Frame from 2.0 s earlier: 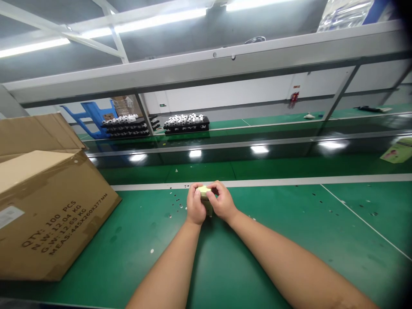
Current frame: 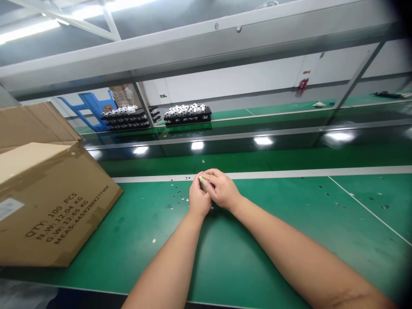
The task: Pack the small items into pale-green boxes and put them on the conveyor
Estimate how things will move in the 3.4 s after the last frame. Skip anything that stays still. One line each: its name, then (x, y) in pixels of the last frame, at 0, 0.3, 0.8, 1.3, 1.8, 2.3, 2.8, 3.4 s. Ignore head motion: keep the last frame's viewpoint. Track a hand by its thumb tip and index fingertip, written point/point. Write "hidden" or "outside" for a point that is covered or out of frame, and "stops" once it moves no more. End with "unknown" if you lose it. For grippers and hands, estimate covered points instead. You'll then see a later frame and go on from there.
pale-green box: (203, 184) (204, 180) (205, 181) (212, 186) (215, 184) (213, 185) (211, 183) (194, 184)
left hand: (211, 183)/(206, 173) (213, 185)/(201, 170) (192, 175)/(197, 171) (200, 175)/(204, 172) (206, 179)/(208, 169) (204, 178)/(205, 170) (204, 177)/(201, 170) (178, 173)/(193, 172)
right hand: (206, 183)/(199, 178) (208, 186)/(202, 181) (206, 190)/(207, 171) (210, 186)/(206, 175) (214, 182)/(210, 173) (212, 182)/(207, 173) (210, 178)/(206, 171) (205, 194)/(199, 185)

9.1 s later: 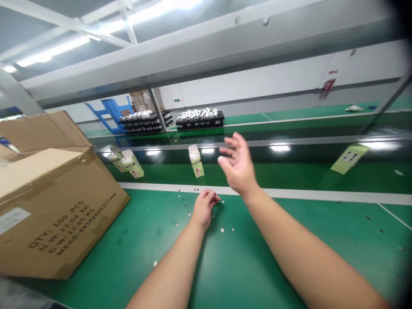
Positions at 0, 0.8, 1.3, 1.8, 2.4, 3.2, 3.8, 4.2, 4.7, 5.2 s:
pale-green box: (196, 161) (204, 175) (223, 191) (222, 197) (225, 205) (224, 202) (277, 160) (301, 159) stops
pale-green box: (133, 164) (133, 164) (133, 164) (133, 164) (133, 164) (133, 164) (133, 164) (133, 164) (186, 174) (220, 207)
left hand: (214, 191)/(214, 195) (205, 189)/(194, 180) (222, 199)/(217, 184) (218, 198)/(216, 189) (224, 203)/(223, 200) (214, 198)/(217, 192) (225, 198)/(223, 188) (219, 195)/(222, 202) (204, 191)/(206, 194) (223, 202)/(219, 187)
right hand: (224, 162)/(237, 139) (204, 190)/(211, 179) (226, 196)/(228, 184) (228, 197)/(229, 188) (228, 202)/(227, 199) (223, 217)/(217, 202) (271, 164)/(275, 151) (241, 157)/(247, 144) (201, 172)/(203, 167) (228, 205)/(228, 191)

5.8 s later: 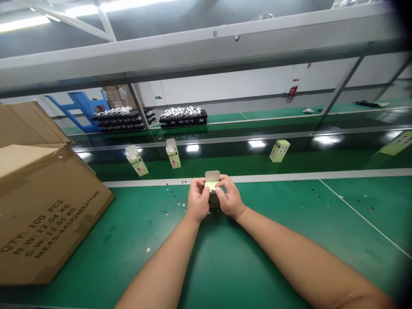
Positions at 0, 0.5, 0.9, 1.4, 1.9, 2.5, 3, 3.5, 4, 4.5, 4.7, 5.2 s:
pale-green box: (212, 189) (212, 192) (213, 194) (213, 195) (212, 193) (251, 153) (343, 150) stops
pale-green box: (173, 154) (173, 154) (173, 154) (173, 154) (173, 154) (173, 154) (209, 149) (198, 181) (210, 191) (211, 196) (212, 199) (211, 200)
right hand: (217, 189)/(216, 186) (217, 191)/(214, 187) (216, 189)/(210, 184) (216, 189)/(209, 184) (215, 202)/(209, 188) (252, 156)/(253, 148) (212, 154)/(223, 142) (208, 192)/(209, 173) (219, 179)/(206, 182) (212, 185)/(212, 180) (218, 188)/(212, 187) (215, 188)/(211, 184)

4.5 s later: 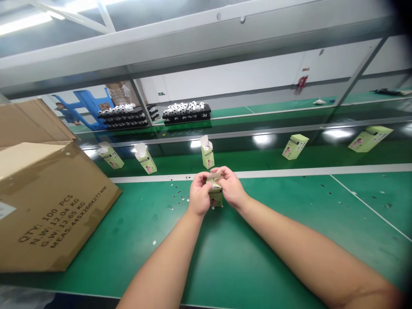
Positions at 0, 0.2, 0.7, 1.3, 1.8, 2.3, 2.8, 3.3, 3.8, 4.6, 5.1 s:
pale-green box: (215, 191) (216, 194) (215, 194) (206, 194) (201, 197) (214, 189) (277, 173) (294, 140) outside stops
pale-green box: (207, 152) (207, 152) (207, 152) (207, 152) (207, 152) (207, 152) (207, 152) (207, 152) (270, 155) (252, 194) (261, 204)
left hand: (212, 182)/(211, 177) (207, 183)/(214, 183) (213, 182)/(215, 181) (204, 179)/(213, 179) (205, 180)/(212, 180) (206, 183)/(209, 180) (227, 190)/(227, 192) unknown
right hand: (216, 180)/(216, 175) (222, 183)/(216, 182) (219, 183)/(215, 179) (215, 191)/(208, 181) (214, 189)/(208, 185) (213, 199)/(206, 190) (277, 166)/(274, 157) (285, 146)/(291, 133) (253, 163)/(259, 156) (241, 189)/(236, 188) (243, 197)/(236, 189)

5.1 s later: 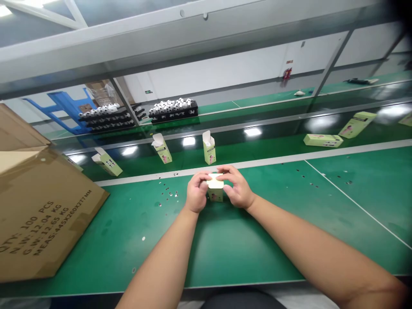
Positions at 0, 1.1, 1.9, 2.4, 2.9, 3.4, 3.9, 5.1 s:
pale-green box: (215, 187) (207, 183) (254, 132) stops
pale-green box: (209, 148) (209, 148) (237, 142) (201, 170) (207, 180) (210, 185) (210, 186) (269, 138)
left hand: (207, 181)/(211, 180) (211, 181)/(211, 173) (219, 180)/(220, 177) (209, 174)/(204, 166) (204, 175)/(207, 169) (213, 185)/(211, 180) (206, 177)/(209, 179) (216, 180)/(218, 180)
right hand: (222, 187)/(216, 180) (221, 193)/(215, 179) (239, 144)/(249, 130) (207, 180)/(204, 165) (211, 172)/(204, 171) (218, 185)/(210, 180) (213, 180)/(207, 179) (267, 140)/(277, 126)

